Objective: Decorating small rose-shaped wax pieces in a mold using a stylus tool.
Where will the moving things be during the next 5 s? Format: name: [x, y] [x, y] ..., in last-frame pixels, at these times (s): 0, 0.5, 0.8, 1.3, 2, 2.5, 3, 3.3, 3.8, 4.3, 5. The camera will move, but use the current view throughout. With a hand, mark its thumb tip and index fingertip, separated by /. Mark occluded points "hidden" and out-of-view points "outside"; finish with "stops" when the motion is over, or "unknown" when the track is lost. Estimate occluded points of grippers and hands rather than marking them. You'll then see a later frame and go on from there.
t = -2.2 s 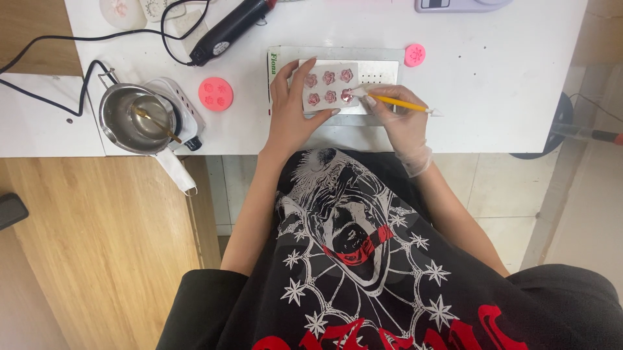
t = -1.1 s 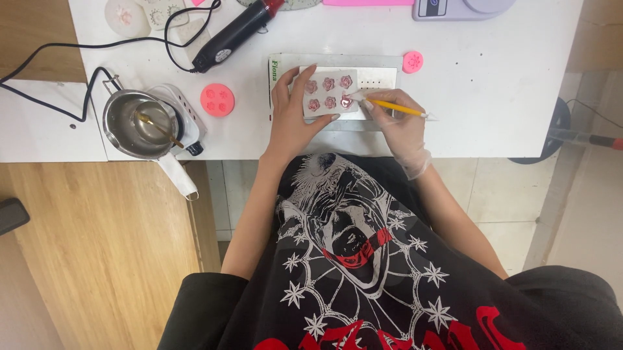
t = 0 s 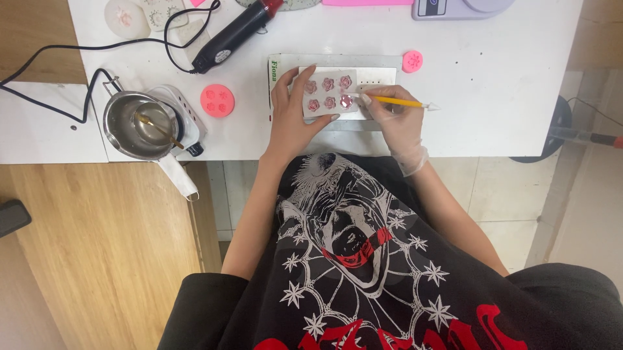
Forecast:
yellow stylus with white tips: [395, 101] [396, 95] [393, 96] [395, 93] [399, 82] [403, 78] [409, 70] [404, 69] [415, 66] [422, 56] [421, 43]
left hand: [334, 119]/[312, 68] [335, 120]/[313, 69] [335, 119]/[312, 69] [335, 119]/[312, 68] [334, 119]/[312, 67] [335, 119]/[312, 68] [332, 117]/[297, 58] [333, 121]/[289, 60] [311, 132]/[272, 80] [303, 142]/[277, 92] [312, 132]/[286, 89]
right hand: [366, 100]/[368, 94] [365, 97]/[369, 91] [362, 98]/[365, 92] [363, 92]/[367, 87] [367, 82]/[369, 79] [370, 77]/[370, 83] [376, 68]/[372, 73] [370, 66]/[368, 75] [378, 65]/[374, 68] [392, 55]/[386, 56] [391, 35]/[382, 42]

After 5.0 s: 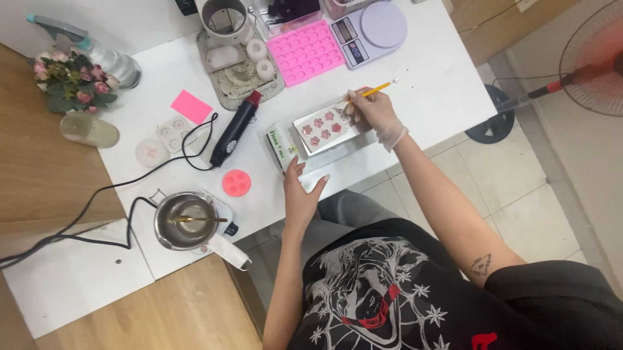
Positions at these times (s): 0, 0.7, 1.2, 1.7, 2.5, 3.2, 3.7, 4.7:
yellow stylus with white tips: [374, 90] [375, 103] [381, 102] [384, 104] [382, 106] [374, 104] stops
left hand: [326, 179]/[294, 157] [338, 172]/[291, 159] [344, 159]/[299, 147] [340, 154]/[295, 143] stops
right hand: [352, 94]/[348, 100] [354, 107]/[348, 105] [359, 109]/[357, 113] [361, 111]/[361, 117] [360, 114]/[361, 118] [353, 113]/[353, 118] [351, 114]/[353, 118] [357, 115]/[358, 124]

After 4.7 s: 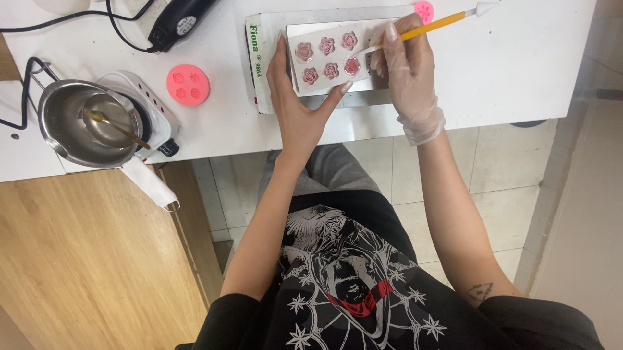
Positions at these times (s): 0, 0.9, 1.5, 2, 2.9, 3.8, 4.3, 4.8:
yellow stylus with white tips: [428, 28] [425, 29] [423, 27] [425, 26] [427, 23] outside outside outside
left hand: [344, 88]/[281, 41] [345, 87]/[282, 42] [346, 86]/[283, 41] [344, 83]/[281, 40] [345, 84]/[281, 40] [335, 128]/[282, 92] [330, 131]/[283, 97] [327, 130]/[284, 98]
right hand: [393, 34]/[387, 50] [389, 36]/[385, 50] [386, 36]/[382, 50] [390, 33]/[385, 46] [391, 30]/[385, 42] outside outside outside

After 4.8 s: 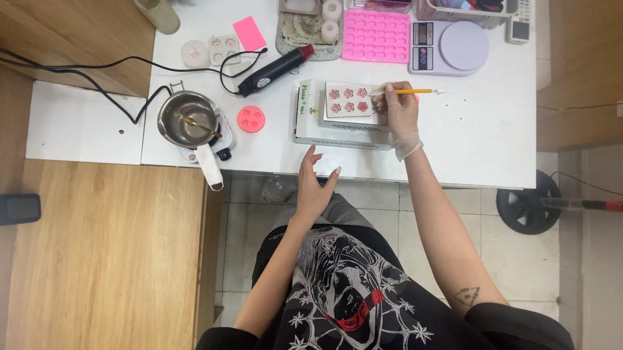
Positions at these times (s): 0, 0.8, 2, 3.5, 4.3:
yellow stylus with white tips: [410, 91] [410, 85] [400, 104] [399, 109] [399, 100]
left hand: [337, 171]/[312, 146] [340, 173]/[315, 147] [337, 173]/[314, 148] [364, 118]/[351, 66] [363, 118]/[350, 69]
right hand: [389, 85]/[385, 90] [384, 78]/[386, 91] [407, 96]/[394, 94] [398, 103]/[396, 103] [397, 91]/[392, 101]

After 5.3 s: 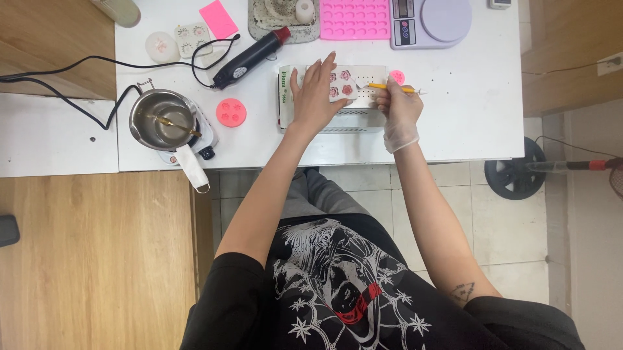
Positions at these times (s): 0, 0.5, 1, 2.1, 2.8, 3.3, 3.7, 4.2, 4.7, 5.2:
yellow stylus with white tips: [391, 87] [410, 79] [395, 75] [389, 71] [389, 74] [390, 74] [391, 74] stops
left hand: [349, 104]/[331, 52] [346, 112]/[311, 58] [342, 106]/[295, 63] [342, 108]/[297, 67] stops
right hand: [391, 78]/[391, 87] [406, 71]/[398, 70] [373, 75]/[371, 77] [367, 74]/[365, 83] [366, 77]/[364, 85] [366, 76]/[365, 84] [368, 76]/[366, 83] stops

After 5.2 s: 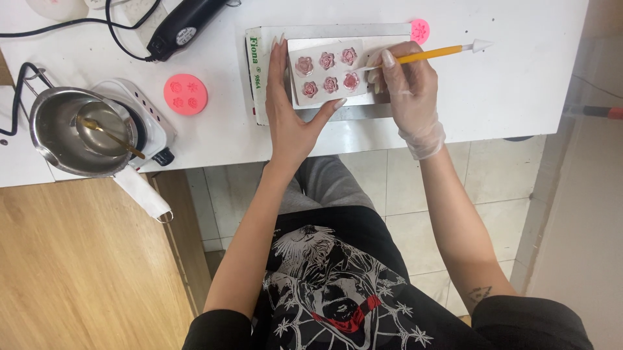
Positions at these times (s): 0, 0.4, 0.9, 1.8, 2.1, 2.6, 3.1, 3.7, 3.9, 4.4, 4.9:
yellow stylus with white tips: [423, 55] [426, 55] [426, 53] [430, 54] [432, 51] [422, 53] [422, 49] [415, 38] [416, 39] [426, 31] [426, 36]
left hand: [340, 103]/[278, 47] [340, 102]/[278, 46] [340, 101]/[278, 45] [340, 103]/[277, 47] [341, 102]/[278, 45] [340, 100]/[278, 41] [339, 98]/[279, 40] [337, 93]/[275, 35] [337, 90]/[276, 35] [336, 87]/[274, 32] [335, 85]/[274, 27]
right hand: [386, 56]/[380, 63] [389, 56]/[383, 64] [389, 56]/[384, 63] [392, 55]/[386, 63] [395, 52]/[387, 63] [383, 55]/[377, 60] [386, 50]/[375, 56] [380, 41]/[368, 52] [379, 43]/[368, 46] [389, 27]/[377, 35] [387, 29]/[376, 39]

